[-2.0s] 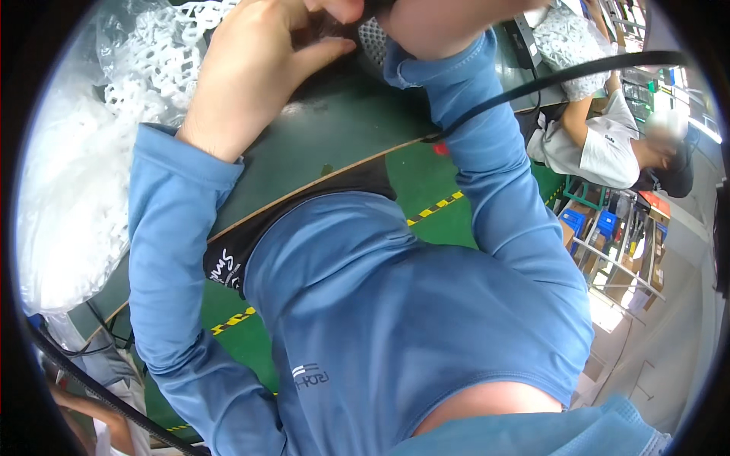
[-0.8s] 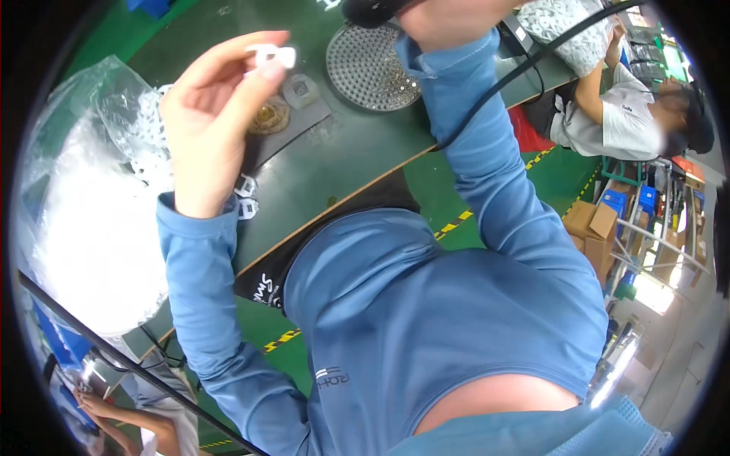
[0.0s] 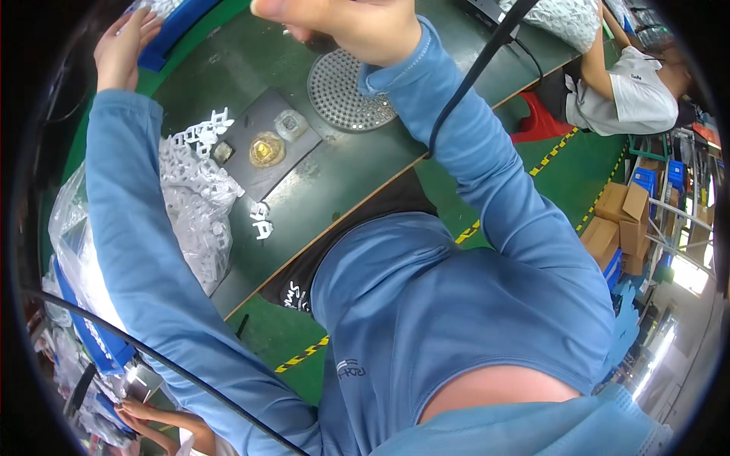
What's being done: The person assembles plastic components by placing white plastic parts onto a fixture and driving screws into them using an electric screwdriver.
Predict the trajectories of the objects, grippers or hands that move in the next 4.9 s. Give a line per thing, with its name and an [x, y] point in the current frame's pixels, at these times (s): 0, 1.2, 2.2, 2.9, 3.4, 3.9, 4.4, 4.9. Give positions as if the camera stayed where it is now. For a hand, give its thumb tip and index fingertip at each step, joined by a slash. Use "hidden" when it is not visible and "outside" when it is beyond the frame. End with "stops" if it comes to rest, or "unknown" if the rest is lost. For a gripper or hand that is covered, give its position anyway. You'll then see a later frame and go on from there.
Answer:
black electric screwdriver: [323, 41] outside stops
white plastic bracket: hidden [243, 81] [229, 89] [220, 100] [228, 91] [239, 89] [221, 109] [285, 104]
left hand: [141, 8]/[147, 7] [243, 94]/[227, 86] [232, 88]/[215, 89] [226, 95]/[213, 86] [228, 92]/[212, 89] [237, 92]/[231, 90] [234, 102]/[224, 99] [206, 94]/[200, 79]
right hand: [252, 16]/outside outside [336, 90]/[329, 77] [288, 112]/[288, 101] [287, 122]/[293, 104] [278, 113]/[257, 93] [251, 119]/[241, 99] [296, 119]/[282, 98]

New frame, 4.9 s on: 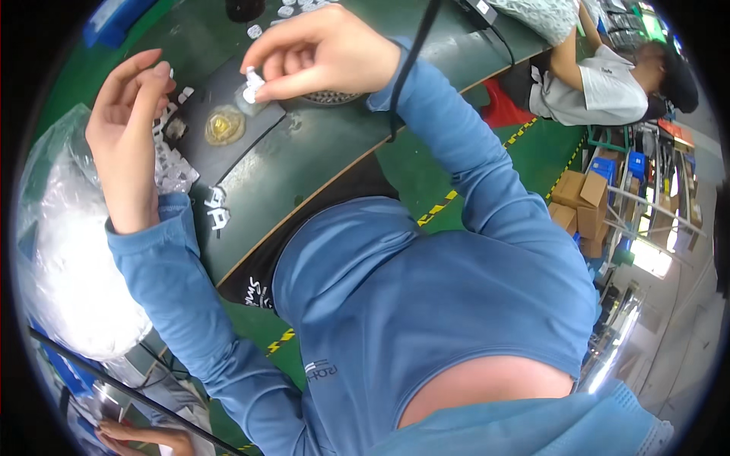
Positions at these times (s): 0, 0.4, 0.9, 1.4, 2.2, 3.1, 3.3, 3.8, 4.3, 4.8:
black electric screwdriver: [244, 8] hidden hidden hidden hidden [348, 25] [333, 27] [316, 38] [316, 41] [305, 48]
left hand: [168, 67]/[164, 52] [181, 66]/[184, 58] [262, 95]/[239, 71] [261, 102]/[242, 85] [272, 67]/[271, 33] [244, 46]/[238, 40] [221, 62]/[215, 56] [289, 83]/[288, 57] [289, 79]/[267, 79] [287, 95]/[271, 50]
right hand: [263, 96]/[249, 73] [266, 100]/[253, 76] outside unknown

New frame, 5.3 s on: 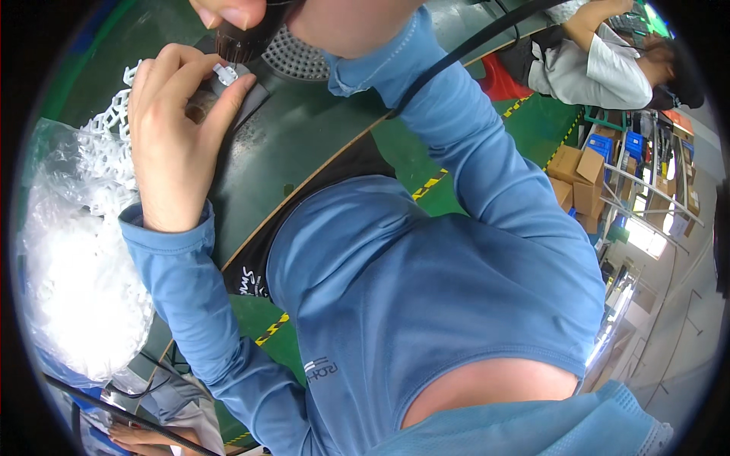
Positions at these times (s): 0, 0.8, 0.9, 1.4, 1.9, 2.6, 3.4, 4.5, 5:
black electric screwdriver: [253, 28] [193, 82] [196, 81] [224, 51] [328, 21] [353, 28] [170, 113] [189, 61] [210, 21]
left hand: [239, 81]/[214, 58] [236, 74]/[203, 74] [241, 73]/[209, 71] [242, 78]/[216, 64] [239, 77]/[219, 60] [233, 74]/[216, 56] [249, 65]/[213, 67] [254, 67]/[218, 55] [254, 67]/[227, 52]

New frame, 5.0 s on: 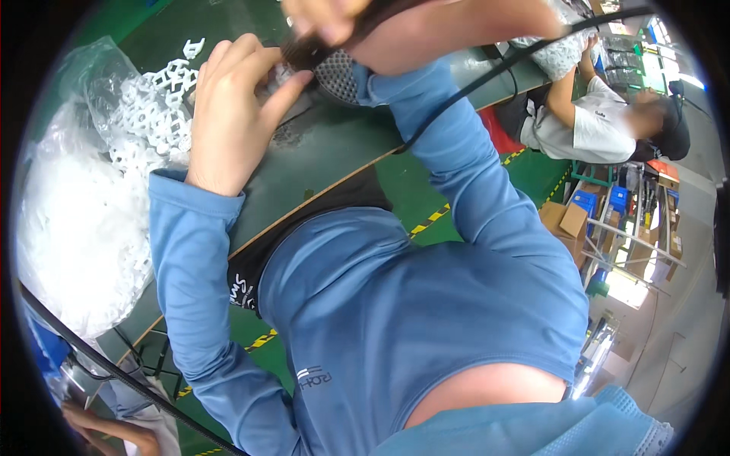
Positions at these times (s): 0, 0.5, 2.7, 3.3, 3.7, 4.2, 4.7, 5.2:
black electric screwdriver: [348, 25] [367, 17] [372, 7] outside outside outside hidden hidden
small white plastic cap: hidden [253, 41] outside hidden hidden hidden hidden hidden
white plastic bracket: [282, 74] [238, 46] outside hidden hidden hidden hidden hidden
small white plastic cap: hidden hidden hidden hidden outside [236, 46] [278, 75] [280, 80]
left hand: [302, 81]/[283, 61] [226, 51]/[231, 26] unknown
right hand: [533, 43]/outside outside unknown

